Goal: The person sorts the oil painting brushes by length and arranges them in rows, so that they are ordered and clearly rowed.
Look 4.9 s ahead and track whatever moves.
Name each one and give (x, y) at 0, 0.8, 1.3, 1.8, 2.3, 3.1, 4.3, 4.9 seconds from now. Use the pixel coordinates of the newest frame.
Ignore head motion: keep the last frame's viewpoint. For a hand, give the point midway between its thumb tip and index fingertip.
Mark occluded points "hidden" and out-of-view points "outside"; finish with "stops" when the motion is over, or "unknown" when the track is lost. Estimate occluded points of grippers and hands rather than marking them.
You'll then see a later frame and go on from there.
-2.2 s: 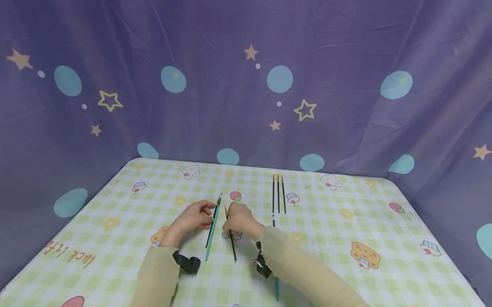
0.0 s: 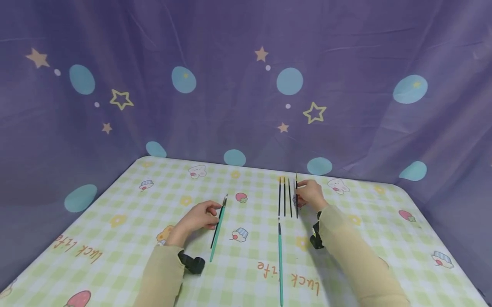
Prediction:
right hand: (291, 188) (291, 192) (291, 192) (275, 194) (254, 205) (220, 222) (220, 224) (221, 220)

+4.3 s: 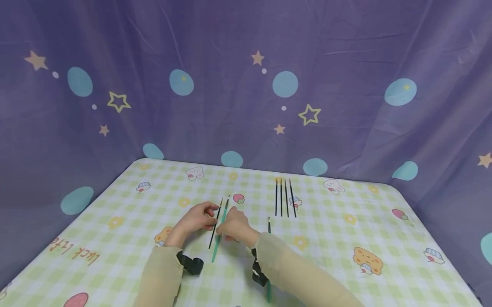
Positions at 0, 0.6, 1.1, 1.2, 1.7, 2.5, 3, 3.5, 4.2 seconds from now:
long teal paintbrush: (221, 229) (224, 227) (227, 225) (228, 227) (241, 228) (272, 236) (280, 250) (279, 259) (279, 259)
thin black paintbrush: (215, 224) (215, 224) (215, 224) (215, 224) (217, 224) (218, 222) (220, 219) (240, 208) (264, 196)
left hand: (213, 214) (212, 215) (212, 214) (212, 214) (214, 215) (214, 220) (217, 216) (235, 204) (259, 192)
right hand: (218, 224) (218, 220) (222, 222) (222, 224) (235, 223) (265, 232) (273, 243) (272, 250) (272, 251)

